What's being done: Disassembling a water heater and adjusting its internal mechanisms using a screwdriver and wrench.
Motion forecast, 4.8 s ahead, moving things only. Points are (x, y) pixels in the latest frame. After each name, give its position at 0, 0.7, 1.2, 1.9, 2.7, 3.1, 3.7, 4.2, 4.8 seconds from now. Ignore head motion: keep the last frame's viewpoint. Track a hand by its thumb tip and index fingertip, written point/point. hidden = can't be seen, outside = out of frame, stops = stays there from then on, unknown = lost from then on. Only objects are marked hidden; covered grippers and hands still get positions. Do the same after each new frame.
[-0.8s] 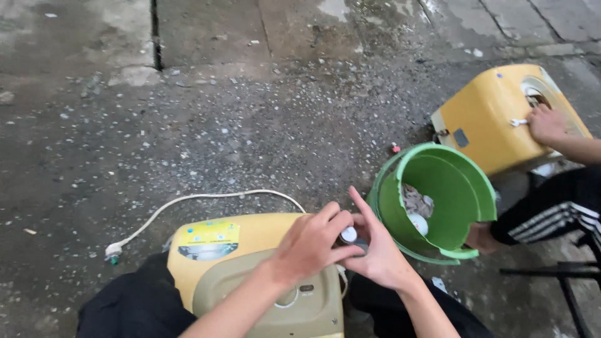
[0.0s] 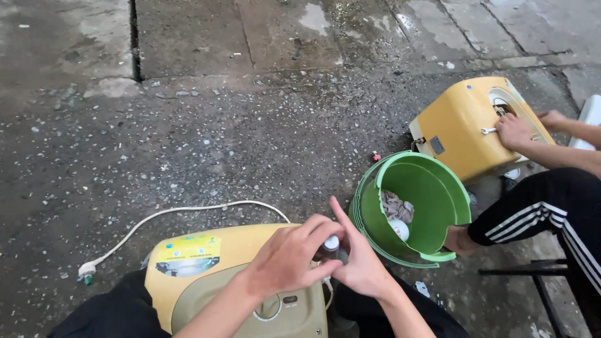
dark-handled screwdriver with silver cap: (330, 246) (333, 251) (326, 242) (331, 246) (334, 252) (320, 244) (292, 224) (299, 227) (305, 233)
left hand: (338, 262)/(337, 239) (334, 262)/(342, 238) (336, 253)/(331, 238) (342, 259)/(329, 235) (337, 265)/(340, 231) (344, 256)/(311, 241) (313, 233)/(283, 219) (323, 234)/(290, 221) (328, 246)/(301, 227)
right hand: (327, 264)/(331, 196) (328, 266)/(328, 201) (323, 265)/(323, 202) (329, 264)/(334, 198) (332, 264)/(329, 212) (316, 267)/(318, 261) (321, 260)/(319, 261) (322, 260)/(318, 257) (315, 267)/(317, 262)

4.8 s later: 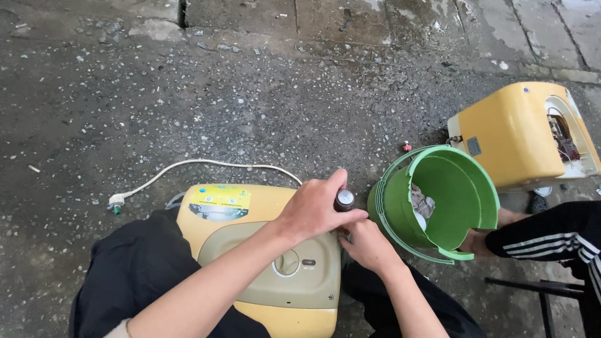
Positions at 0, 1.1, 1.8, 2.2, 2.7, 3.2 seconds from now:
dark-handled screwdriver with silver cap: (344, 202) (359, 229) (349, 210) (351, 213) (354, 223) (358, 225)
left hand: (366, 218)/(340, 196) (370, 243)/(358, 223) (365, 221)/(351, 201) (366, 223)/(352, 205) (372, 229)/(359, 211) (375, 231)/(358, 212)
right hand: (338, 239)/(340, 235) (342, 218)/(342, 215) (343, 241)/(352, 244) (342, 239)/(348, 241) (340, 238)/(345, 240) (350, 227)/(352, 227)

